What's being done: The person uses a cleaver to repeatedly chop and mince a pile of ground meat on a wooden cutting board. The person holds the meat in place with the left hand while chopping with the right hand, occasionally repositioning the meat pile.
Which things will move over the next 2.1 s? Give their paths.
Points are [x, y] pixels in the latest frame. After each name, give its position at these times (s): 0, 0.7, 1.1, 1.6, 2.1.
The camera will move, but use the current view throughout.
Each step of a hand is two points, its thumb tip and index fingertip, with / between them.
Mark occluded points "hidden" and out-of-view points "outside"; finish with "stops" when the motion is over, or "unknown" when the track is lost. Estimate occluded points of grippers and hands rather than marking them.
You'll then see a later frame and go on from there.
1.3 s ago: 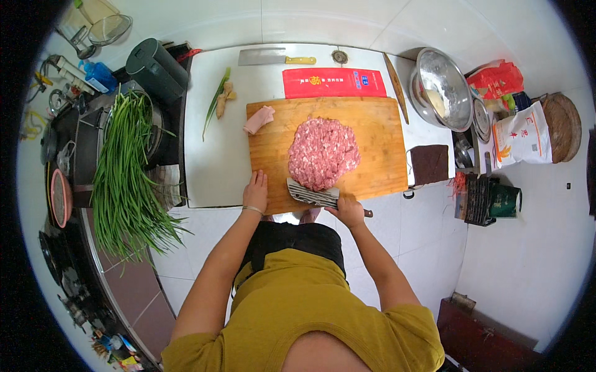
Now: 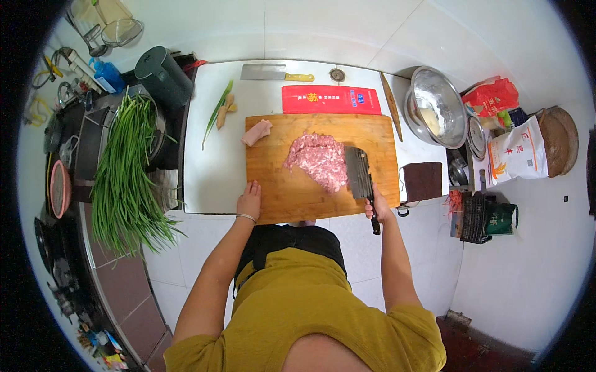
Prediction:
black-handled cleaver: [360, 179] [352, 161] [358, 160] [340, 172] [349, 168]
right hand: [377, 183]/[369, 203] [351, 184]/[349, 193] [358, 182]/[352, 191] [347, 184]/[347, 195] [358, 180]/[354, 193]

